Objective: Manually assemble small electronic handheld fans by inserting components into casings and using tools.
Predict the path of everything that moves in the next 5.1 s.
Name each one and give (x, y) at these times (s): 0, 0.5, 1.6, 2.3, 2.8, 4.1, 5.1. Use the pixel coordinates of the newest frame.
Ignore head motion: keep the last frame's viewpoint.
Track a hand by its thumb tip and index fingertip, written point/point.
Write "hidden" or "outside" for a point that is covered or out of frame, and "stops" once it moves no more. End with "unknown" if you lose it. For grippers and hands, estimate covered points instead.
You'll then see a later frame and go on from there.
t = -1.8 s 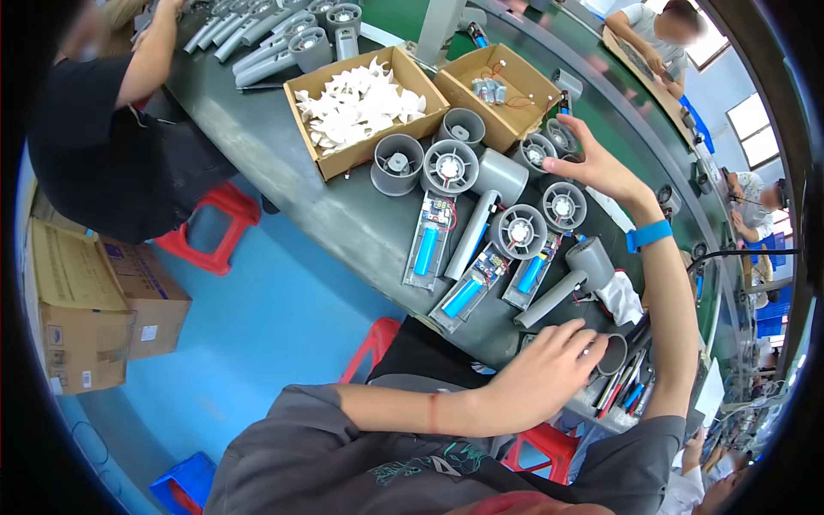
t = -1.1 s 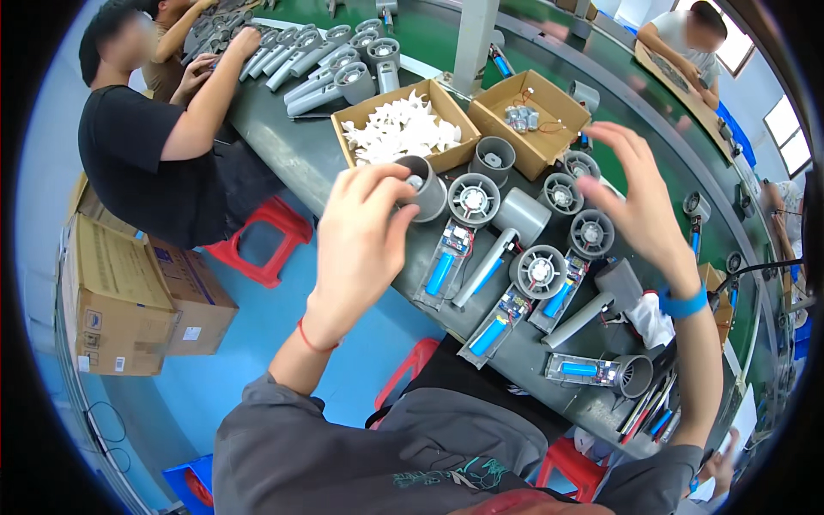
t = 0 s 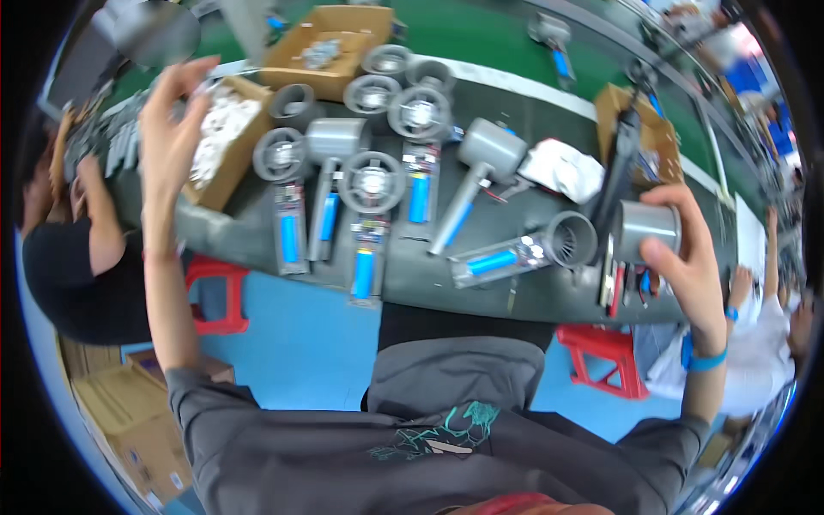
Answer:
grey cylindrical motor housing: (646, 233) (594, 294) (531, 360) (516, 400) (509, 402) (507, 416) (452, 410)
white plastic fan blade: (200, 90) (557, 257) (594, 321) (569, 376) (542, 382) hidden hidden
left hand: (207, 92)/(202, 88) (550, 276)/(558, 231) (586, 317)/(597, 299) (570, 315)/(569, 307) (575, 321)/(558, 299) (577, 304)/(563, 324) (539, 305)/(546, 341)
right hand: (645, 242)/(647, 205) (628, 320)/(600, 250) (596, 348)/(609, 288) (559, 415)/(565, 364) (548, 405)/(551, 369) (553, 395)/(546, 389) (536, 404)/(529, 394)

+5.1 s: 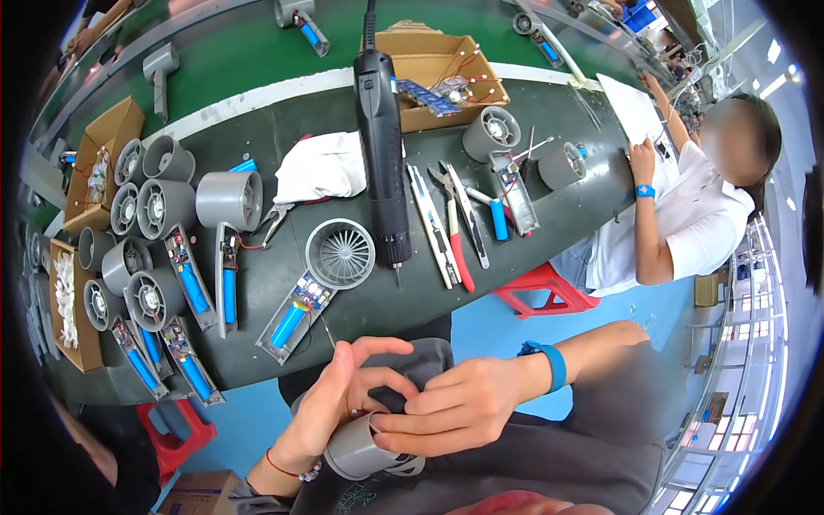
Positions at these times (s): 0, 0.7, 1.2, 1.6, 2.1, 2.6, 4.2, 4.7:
grey cylindrical motor housing: (360, 447) (380, 434) (420, 385) (420, 379) (421, 378) (413, 369) (336, 331) (302, 326)
white plastic fan blade: hidden hidden (425, 374) (430, 367) (433, 366) (418, 365) hidden (311, 328)
grey handheld fan with motor and blue battery: (563, 165) (563, 165) (563, 165) (566, 181) (556, 179) (550, 185) (437, 308) (357, 297)
left hand: (341, 338)/(401, 352) (398, 371)/(415, 352) (450, 392)/(470, 353) (450, 384)/(470, 355) (450, 386)/(473, 351) (437, 383)/(462, 347) (372, 320)/(330, 267) (323, 346)/(292, 291)
right hand: (412, 430)/(388, 430) (415, 421)/(397, 404) (561, 247)/(561, 220) (557, 196)/(573, 164) (544, 207)/(567, 170) (549, 200)/(563, 178) (442, 330)/(427, 290) (363, 342)/(373, 287)

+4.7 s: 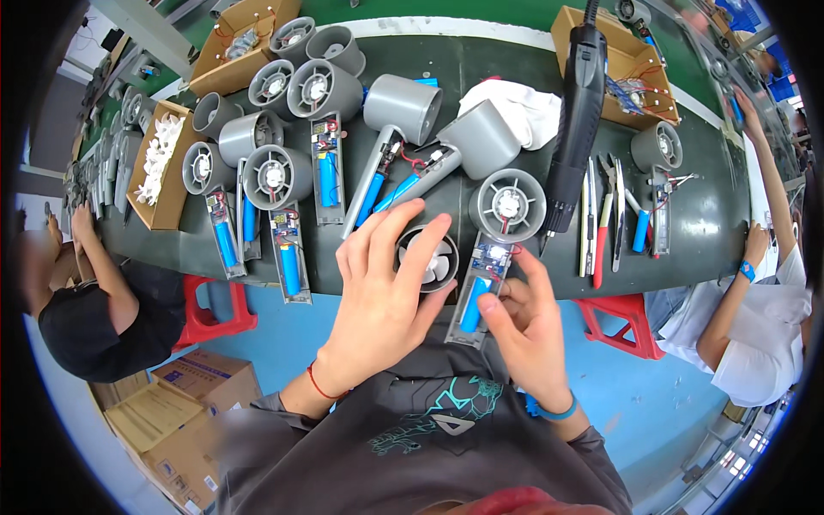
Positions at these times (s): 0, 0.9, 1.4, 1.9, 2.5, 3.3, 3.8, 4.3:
grey cylindrical motor housing: (429, 259) (423, 233) stops
white plastic fan blade: (435, 264) (422, 233) stops
grey handheld fan with motor and blue battery: (496, 251) (524, 255) (533, 256) (534, 254) (534, 254) (530, 254) (517, 318) hidden
black corded electric screwdriver: (575, 129) (671, 221) (548, 265) (544, 265) (622, 269) (503, 297) (594, 128) (548, 96)
left hand: (438, 287)/(442, 221) (496, 285)/(493, 224) (505, 299)/(505, 231) (506, 298)/(506, 231) (509, 295)/(504, 231) (505, 294)/(502, 232) (491, 356)/(461, 259) (566, 335)/(601, 293)

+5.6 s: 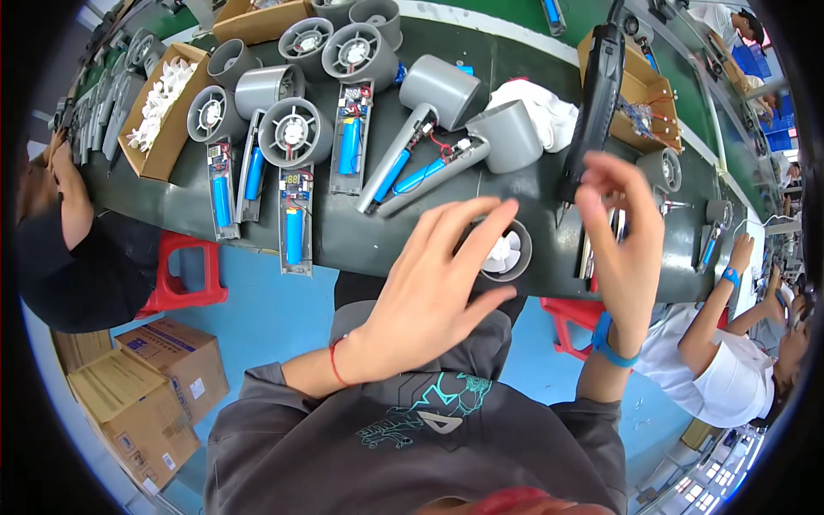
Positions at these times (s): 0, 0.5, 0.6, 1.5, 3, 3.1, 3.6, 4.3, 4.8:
grey cylindrical motor housing: (501, 250) (605, 260) (610, 271) (582, 286) (550, 188) (548, 184) (499, 169) (475, 190) (474, 191)
white plastic fan blade: (502, 251) (634, 264) (637, 254) hidden hidden hidden hidden hidden hidden
grey fan body with front grille and blue battery: (466, 154) (495, 197) (496, 197) (496, 197) (510, 213) (495, 234) (474, 251) (467, 262) (466, 263)
left hand: (501, 288)/(514, 209) (455, 229)/(475, 207) (462, 226)/(475, 205) (517, 297)/(530, 289) (502, 241)/(498, 183) (507, 213)/(512, 138) (488, 215)/(486, 143) (472, 236)/(467, 152) (472, 237)/(461, 153)
right hand: (578, 200)/(590, 166) (583, 295)/(633, 202) (614, 300)/(629, 211) (549, 321)/(600, 248) (550, 227)/(531, 144) (546, 227)/(525, 141) (596, 195)/(591, 178) (630, 236)/(639, 225) (645, 264)/(638, 252)

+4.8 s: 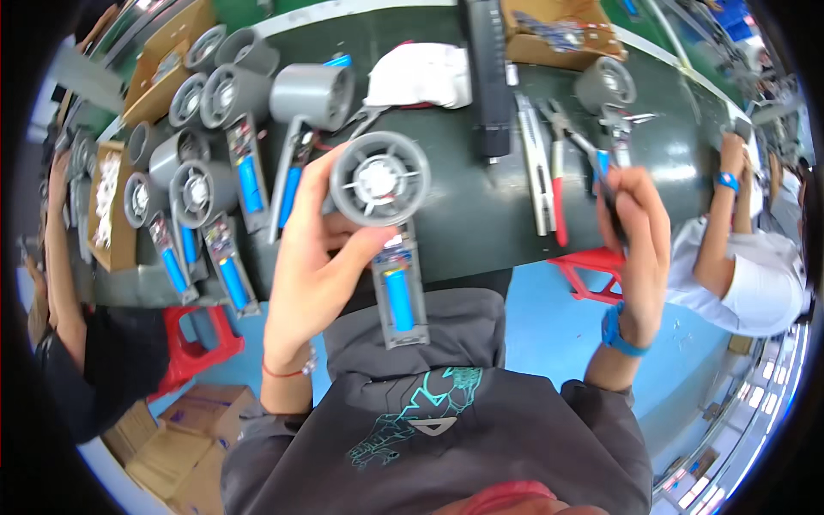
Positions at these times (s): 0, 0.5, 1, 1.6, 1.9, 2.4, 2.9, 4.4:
grey cylindrical motor housing: (380, 179) (400, 167) (396, 170) (362, 177) (355, 177) (349, 177) (364, 177) (355, 133)
grey fan body with front grille and blue battery: (394, 257) (401, 250) (401, 249) (386, 252) (378, 249) (364, 251) (368, 256) (354, 203)
metal tweezers: (612, 212) (459, 228) (451, 226) (419, 228) (414, 229) (405, 229) (412, 234) (543, 262)
left hand: (391, 228)/(355, 145) (396, 218)/(370, 135) (396, 220)/(365, 135) (366, 223)/(340, 145) (357, 219)/(317, 143) (343, 214)/(308, 145) (352, 211)/(336, 146) (348, 184)/(314, 120)
right hand: (618, 199)/(606, 187) (476, 232)/(479, 227) (462, 226)/(486, 234) (465, 269)/(470, 259) (437, 239)/(463, 250) (423, 228)/(439, 259) (429, 231)/(458, 269) (539, 273)/(537, 269)

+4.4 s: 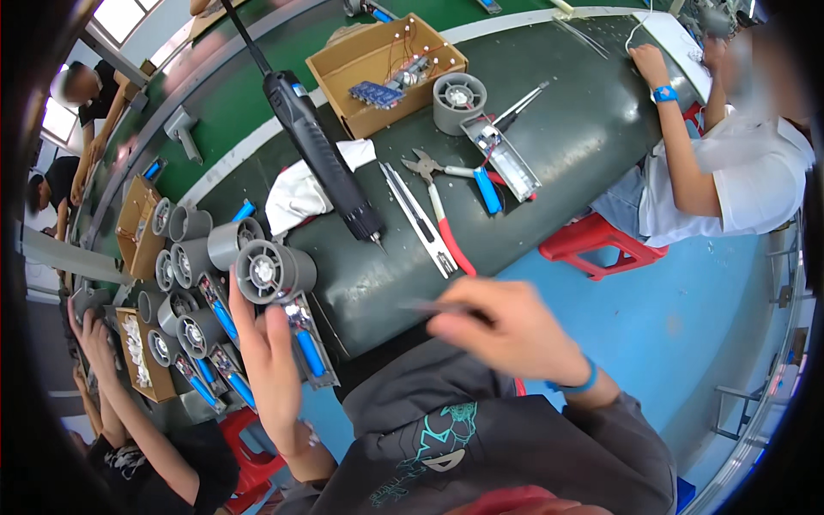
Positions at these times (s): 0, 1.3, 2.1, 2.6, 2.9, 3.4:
metal tweezers: (444, 309) (540, 153) (594, 137) (543, 161) (535, 152) (510, 154)
blue cylindrical battery: (488, 191) (492, 177) (535, 129) stops
left hand: (276, 309)/(242, 271) (475, 169)/(472, 156) (476, 160)/(473, 142) (474, 156)/(470, 138) (474, 153)/(469, 143) (468, 159)/(462, 146)
right hand: (441, 321)/(445, 315) (524, 163)/(510, 153) (577, 136)/(574, 116) (536, 170)/(530, 158) (530, 165)/(524, 156) (523, 160)/(516, 154)

